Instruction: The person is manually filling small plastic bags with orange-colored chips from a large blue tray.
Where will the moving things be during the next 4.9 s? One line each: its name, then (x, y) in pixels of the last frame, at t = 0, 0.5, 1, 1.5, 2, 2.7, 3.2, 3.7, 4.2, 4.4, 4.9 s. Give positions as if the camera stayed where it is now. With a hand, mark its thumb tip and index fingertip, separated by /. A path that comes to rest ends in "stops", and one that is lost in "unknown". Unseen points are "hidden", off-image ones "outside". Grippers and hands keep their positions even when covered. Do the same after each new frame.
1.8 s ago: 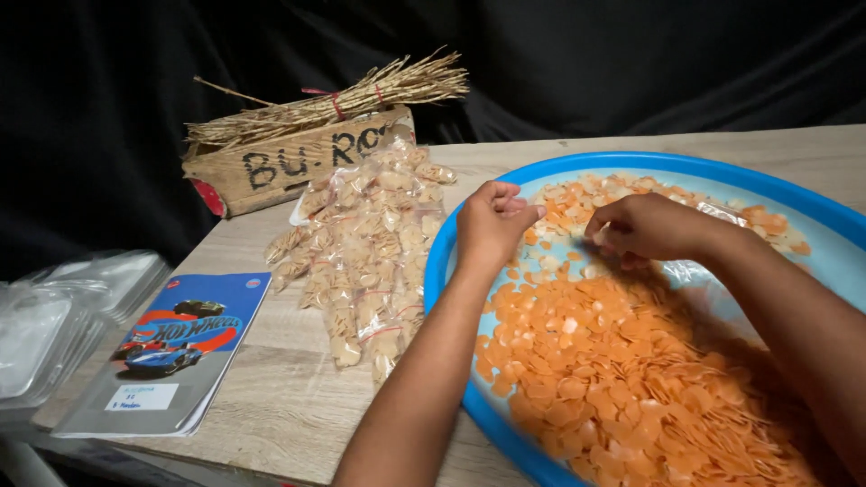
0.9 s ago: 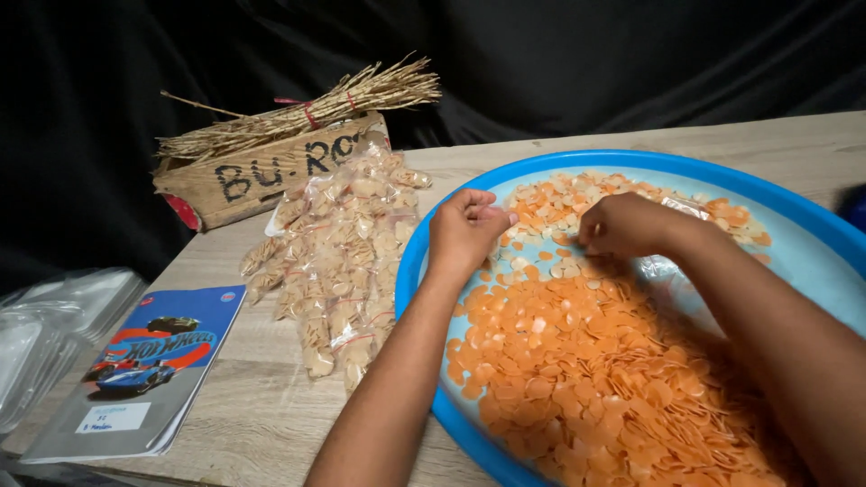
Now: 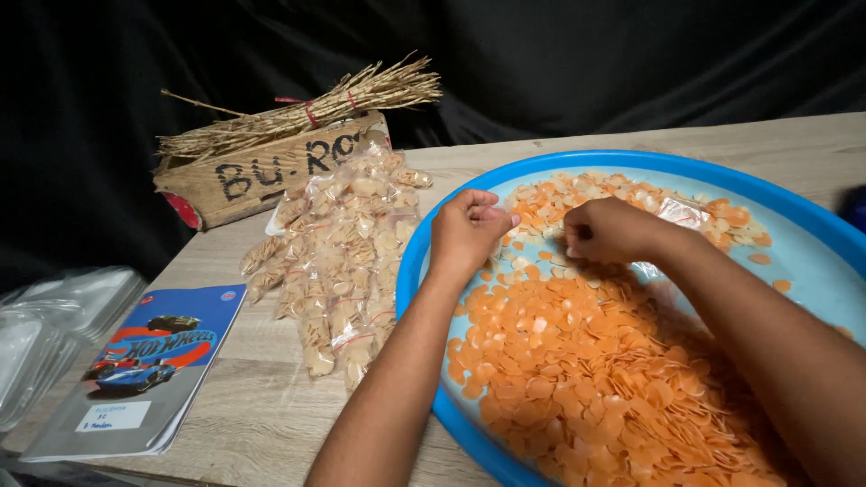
small clear plastic bag of chips: (490, 212) (489, 215) (504, 224) (517, 236) (495, 221) (505, 226) (519, 233) (509, 230) stops
left hand: (514, 222)/(495, 204) (516, 222)/(498, 203) (526, 237)/(510, 215) (538, 262)/(527, 225) (514, 237)/(496, 210) (526, 248)/(507, 217) (544, 265)/(530, 227) (526, 252)/(515, 220) stops
right hand: (576, 255)/(577, 253) (551, 263)/(552, 259) (562, 224)/(560, 236) (536, 221)/(523, 216) (520, 264)/(518, 259) (540, 232)/(538, 233) (530, 216)/(523, 211) (554, 258)/(565, 258) (599, 257)/(598, 257) (597, 270)/(601, 274) (596, 257)/(597, 259)

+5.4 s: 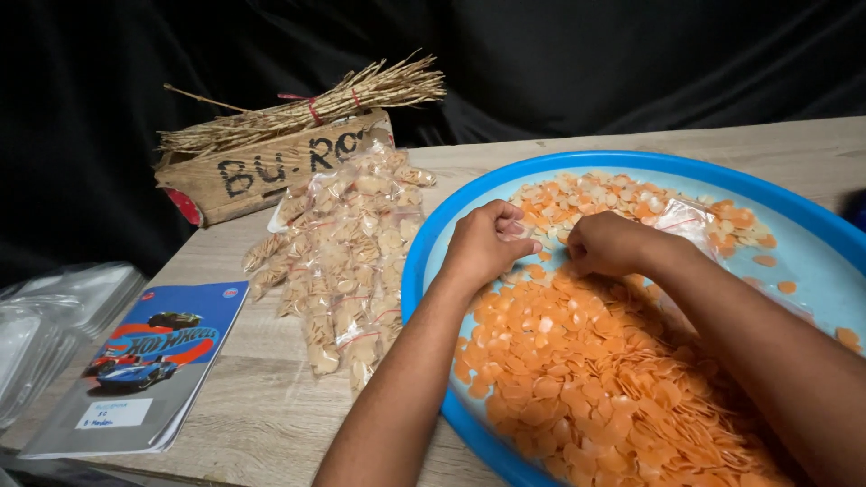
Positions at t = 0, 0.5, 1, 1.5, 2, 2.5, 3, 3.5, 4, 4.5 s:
small clear plastic bag of chips: (513, 230) (521, 235) (526, 235) (502, 220) (502, 221) (510, 231) (515, 234) (510, 227) (495, 218) (495, 219)
left hand: (534, 251)/(519, 221) (540, 258)/(528, 223) (556, 270)/(542, 230) (524, 236)/(508, 208) (526, 235)/(508, 208) (530, 251)/(518, 221) (534, 255)/(524, 222) (535, 249)/(517, 217) (517, 229)/(497, 205) (519, 230)/(498, 206)
right hand: (581, 270)/(583, 270) (568, 220)/(565, 222) (539, 224)/(535, 221) (539, 271)/(535, 271) (556, 282)/(557, 276) (563, 249)/(565, 256) (549, 208)/(547, 210) (559, 276)/(566, 271) (527, 262)/(526, 265) (534, 274)/(542, 274)

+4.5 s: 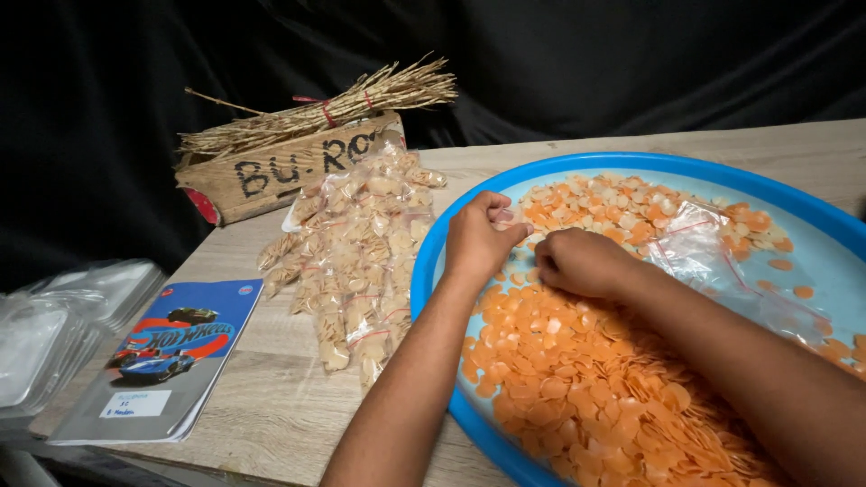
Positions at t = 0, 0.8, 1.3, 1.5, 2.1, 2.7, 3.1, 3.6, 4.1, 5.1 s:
small clear plastic bag of chips: (503, 219) (505, 221) (520, 232) (527, 234) (495, 215) stops
left hand: (527, 231)/(507, 207) (529, 232)/(509, 209) (541, 252)/(531, 217) (548, 255)/(540, 220) (518, 221)/(497, 198) stops
right hand: (543, 275)/(551, 275) (549, 281)/(550, 281) (554, 214)/(558, 216) (543, 215)/(533, 210) (532, 274)/(533, 268) (537, 251)/(536, 251) (530, 268)/(531, 267) (542, 253)/(540, 258) (553, 255)/(551, 262) (556, 275)/(558, 270)

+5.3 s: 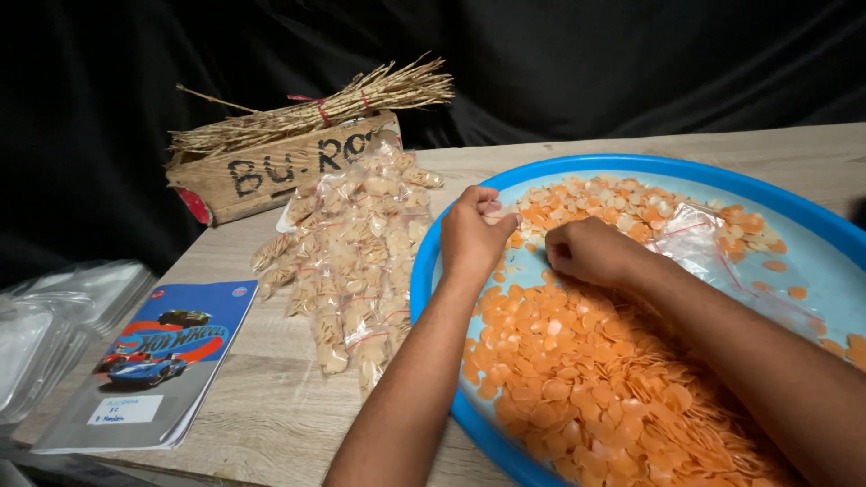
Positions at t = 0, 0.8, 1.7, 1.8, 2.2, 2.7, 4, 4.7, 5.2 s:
small clear plastic bag of chips: (495, 214) (488, 211) (527, 226) (526, 226) (438, 194) (452, 199) (480, 208) (518, 229) (524, 233)
left hand: (516, 221)/(497, 199) (510, 214)/(488, 195) (550, 247)/(536, 209) (547, 247)/(532, 206) (460, 193)/(433, 175) (476, 198)/(450, 179) (504, 213)/(483, 185) (539, 256)/(529, 206) (545, 265)/(539, 210)
right hand: (555, 266)/(556, 265) (512, 269)/(513, 268) (539, 207)/(531, 205) (540, 196)/(526, 198) (492, 267)/(470, 260) (548, 253)/(544, 258) (548, 279)/(552, 273) (551, 212)/(553, 211) (544, 220)/(532, 224)

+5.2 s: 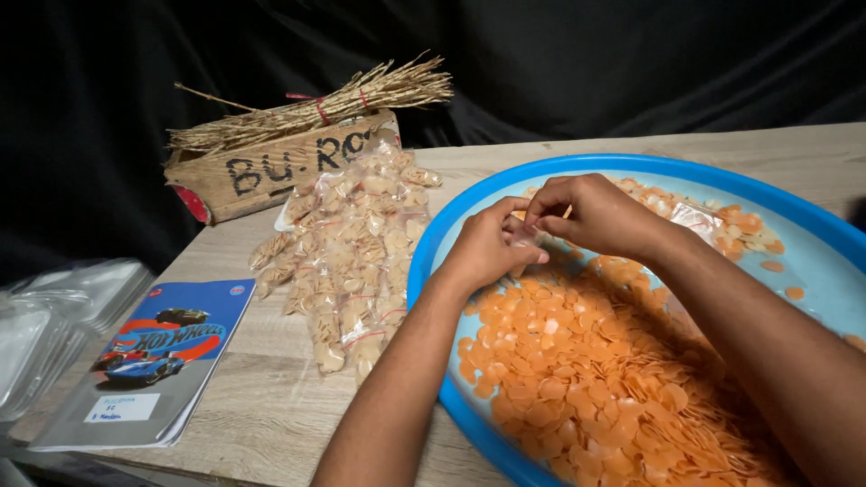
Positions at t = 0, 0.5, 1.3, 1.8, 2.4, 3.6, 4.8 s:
small clear plastic bag of chips: (522, 234) (485, 211) stops
left hand: (544, 265)/(538, 211) (508, 219)/(484, 188) (503, 213)/(477, 184) (506, 213)/(481, 185) (508, 214)/(481, 184) (508, 214)/(483, 183) (503, 209)/(479, 182)
right hand: (542, 221)/(531, 224) (508, 278)/(508, 273) (524, 271)/(505, 264) (544, 255)/(531, 258) (541, 265)/(540, 262) (524, 270)/(525, 268) (516, 267)/(508, 271)

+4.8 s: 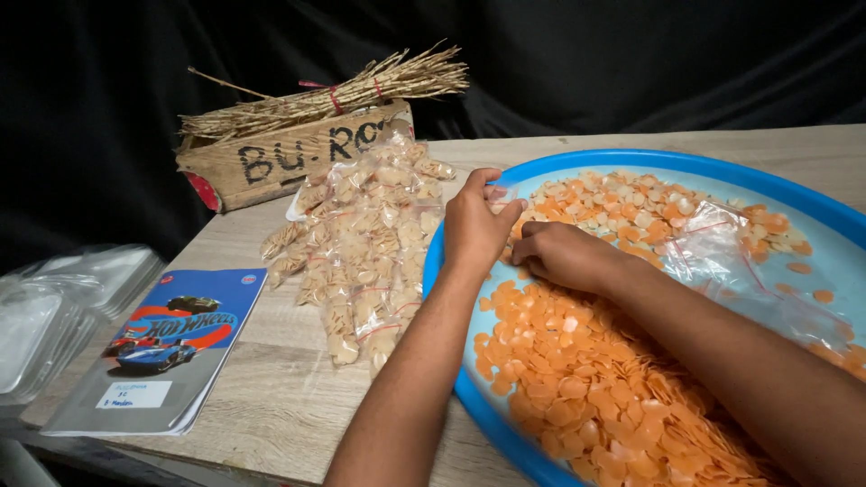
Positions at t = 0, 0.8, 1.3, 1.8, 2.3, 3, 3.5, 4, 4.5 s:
small clear plastic bag of chips: (501, 200) (350, 231) (340, 249) (527, 236) (540, 227) (511, 209) stops
left hand: (522, 203)/(497, 174) (379, 231)/(349, 201) (368, 255)/(339, 221) (548, 263)/(544, 198) (555, 247)/(548, 194) (529, 218)/(509, 182) stops
right hand: (532, 262)/(523, 266) (392, 285)/(396, 289) (406, 240)/(408, 240) (558, 231)/(552, 234) (583, 205)/(584, 207) (586, 249)/(589, 246) (596, 240)/(585, 246) (595, 241)/(602, 244) (608, 268)/(612, 267)

